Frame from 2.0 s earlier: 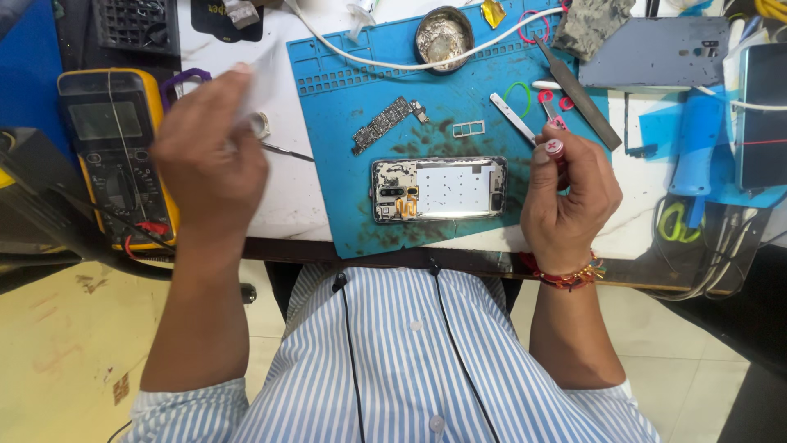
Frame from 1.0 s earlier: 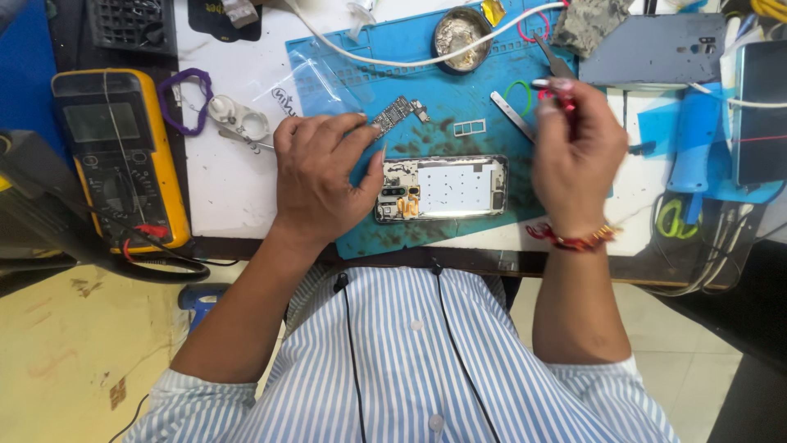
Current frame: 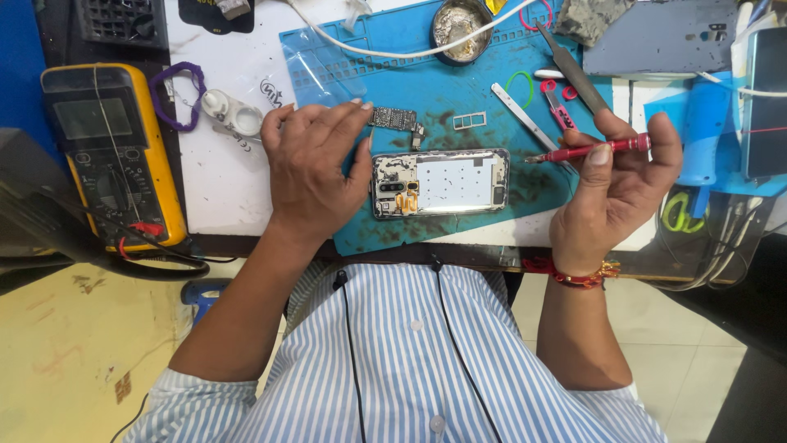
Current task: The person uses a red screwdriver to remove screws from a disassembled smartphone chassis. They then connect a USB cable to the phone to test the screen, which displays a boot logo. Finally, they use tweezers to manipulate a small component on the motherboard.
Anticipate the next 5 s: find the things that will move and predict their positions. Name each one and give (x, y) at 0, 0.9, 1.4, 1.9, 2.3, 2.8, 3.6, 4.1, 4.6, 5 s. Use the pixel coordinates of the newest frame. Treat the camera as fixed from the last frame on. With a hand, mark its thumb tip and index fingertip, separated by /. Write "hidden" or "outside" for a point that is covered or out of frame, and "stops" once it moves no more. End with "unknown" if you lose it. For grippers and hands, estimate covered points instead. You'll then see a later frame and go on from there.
red screwdriver: (590, 150) (580, 177) (571, 186) (555, 213) (554, 213) (545, 218) (548, 218) (535, 215) (542, 222) (535, 217)
small circuit board: (392, 119) (392, 98) stops
left hand: (366, 142)/(368, 107) (378, 148)/(370, 123) (381, 155)/(378, 132) (387, 161)/(381, 139) (386, 161)/(380, 139) (384, 157)/(380, 134) (384, 178)/(395, 148) stops
right hand: (600, 148)/(657, 124) (588, 173)/(634, 159) (579, 181)/(623, 169) (556, 217)/(597, 202) (556, 218)/(597, 207) (527, 212)/(561, 214) (545, 230)/(579, 233) (537, 231)/(569, 231) (538, 229)/(573, 235) (536, 230)/(564, 227)

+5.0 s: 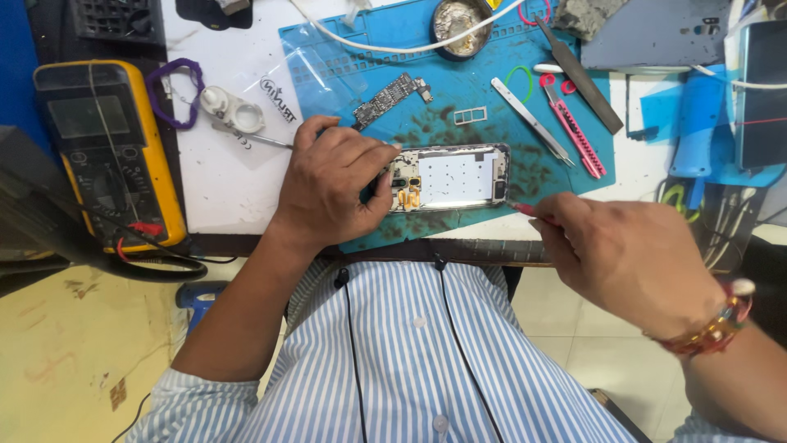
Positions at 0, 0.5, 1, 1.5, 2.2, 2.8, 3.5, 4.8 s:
red screwdriver: (536, 213) (529, 208) (564, 194) (522, 210) (483, 222) (610, 203) (591, 200) (573, 133)
smartphone: (441, 178) (443, 178) (442, 179) (444, 177) (444, 177) (444, 177) (446, 176) (453, 165)
left hand: (385, 173)/(393, 150) (386, 173)/(394, 150) (384, 171)/(393, 148) (448, 230)/(444, 177) (456, 237)/(463, 212) (407, 207)/(392, 174) (448, 199)/(480, 158) (458, 194)/(471, 164)
right hand: (538, 225)/(565, 223) (538, 225)/(570, 233) (559, 195)/(580, 195) (543, 223)/(542, 210) (512, 236)/(515, 227) (642, 202)/(635, 194) (564, 182)/(574, 180) (557, 124)/(564, 119)

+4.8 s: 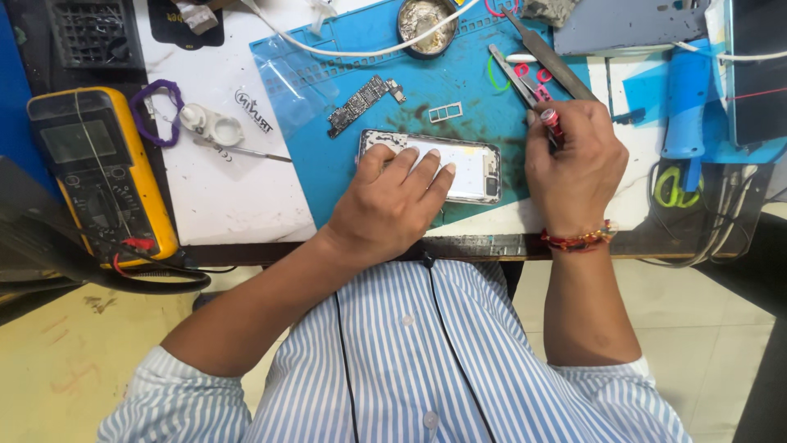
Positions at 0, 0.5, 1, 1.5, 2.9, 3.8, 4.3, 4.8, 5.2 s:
red screwdriver: (552, 126) (557, 140) (581, 59) (538, 43) (502, 158) (492, 185) (484, 189) (470, 194) (473, 193)
round metal tin: (427, 25) (427, 25) (413, 33) (383, 41) stops
left hand: (437, 195)/(448, 164) (429, 136)/(439, 99) (389, 73)/(399, 51) (419, 145)/(409, 113) (452, 162)/(449, 153) (450, 223)/(448, 207) (450, 250)/(453, 201) (435, 257)/(450, 211) (434, 257)/(451, 211)
right hand: (535, 118)/(541, 113) (545, 131)/(544, 121) (568, 50)/(629, 18) (558, 37)/(606, 8) (528, 161)/(587, 144) (519, 185)/(529, 155) (505, 196)/(546, 202) (504, 206)/(539, 197) (507, 208)/(540, 200)

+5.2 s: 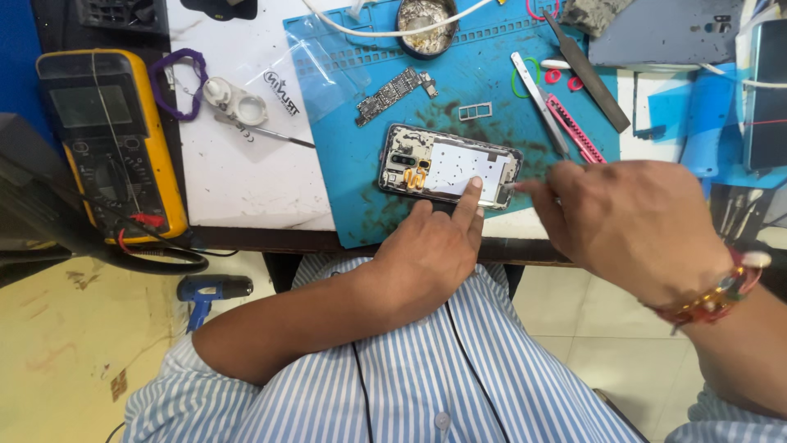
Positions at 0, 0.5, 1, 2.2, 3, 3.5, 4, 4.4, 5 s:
red screwdriver: (521, 186) (519, 189) (520, 188) (555, 21) stops
smartphone: (450, 167) (448, 168) (449, 168) (449, 167) (450, 167) (439, 138) (439, 138) (439, 138) (452, 170)
white phone back cover: (662, 32) (662, 32) (662, 32) (662, 32) (715, 59) (472, 167) (465, 176) (460, 177) (452, 169)
left hand: (449, 250)/(469, 204) (448, 250)/(470, 206) (448, 252)/(470, 206) (447, 252)/(472, 207) (485, 268)/(487, 206) (425, 211)/(408, 113) (418, 217)/(415, 126) (417, 223)/(425, 139) (411, 201)/(433, 123)
right hand: (532, 205)/(565, 199) (528, 198)/(568, 205) (528, 197)/(570, 207) (514, 122)/(520, 105) (701, 97)/(724, 79) (499, 196)/(480, 189) (498, 205)/(473, 198) (495, 207)/(470, 198) (477, 223)/(482, 204)

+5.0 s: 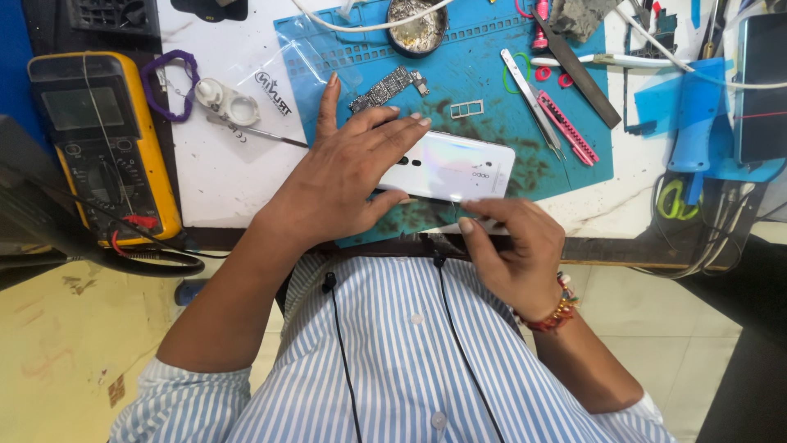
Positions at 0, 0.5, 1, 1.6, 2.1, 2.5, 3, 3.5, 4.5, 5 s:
smartphone: (443, 167) (438, 165) (437, 163) (435, 161) (454, 171) (460, 177) (356, 154) (404, 199) (413, 214) (415, 216)
white phone back cover: (444, 167) (438, 165) (436, 164) (432, 161) (449, 170) (452, 184) hidden hidden hidden hidden
SIM card tray: (466, 108) (466, 108) (466, 108) (466, 108) (466, 108) (466, 108) (466, 108) (465, 118) (428, 203) (428, 202)
small circuit board: (385, 89) (383, 89) (383, 88) (373, 74) stops
left hand: (404, 200)/(425, 122) (401, 201)/(407, 129) (406, 196)/(409, 131) (406, 193)/(406, 119) (409, 194)/(417, 132) (407, 173)/(393, 125) (362, 145)/(387, 116) (417, 214)/(433, 190) (378, 235)/(377, 230) (369, 237)/(374, 229)
right hand: (469, 222)/(474, 203) (447, 206)/(460, 159) (447, 193)/(456, 155) (449, 193)/(459, 138) (476, 180)/(492, 138) (485, 196)/(501, 185) (459, 149)/(464, 127) (477, 130)/(488, 121) (444, 209)/(441, 189) (453, 221)/(444, 208)

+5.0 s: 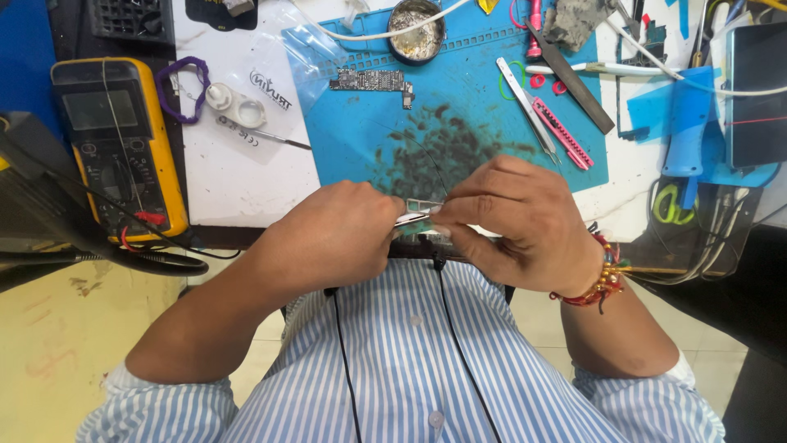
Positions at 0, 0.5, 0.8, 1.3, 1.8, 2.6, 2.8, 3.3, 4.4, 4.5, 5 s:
smartphone: (412, 219) (407, 218) (406, 218) (412, 220) (414, 200) (393, 184) (398, 184) (402, 191) (416, 187) (419, 194) (408, 197)
braided USB cable: hidden hidden hidden hidden hidden hidden hidden hidden (539, 352) (546, 330) (534, 287)
left hand: (369, 240)/(374, 232) (369, 238)/(375, 230) (369, 238)/(375, 230) (369, 240)/(378, 231) (384, 221)/(383, 215) (338, 139)/(436, 147) (344, 143)/(433, 136) (350, 145)/(436, 141) (387, 180)/(468, 160) (391, 185)/(473, 168) (322, 170)/(457, 154)
right hand: (450, 224)/(440, 211) (453, 218)/(425, 209) (453, 223)/(422, 211) (439, 236)/(413, 224) (414, 232)/(409, 200) (688, 298)/(691, 292) (649, 278)/(654, 276) (654, 275)/(666, 282) (549, 336)/(540, 348) (578, 304)/(562, 316) (544, 299)/(506, 268)

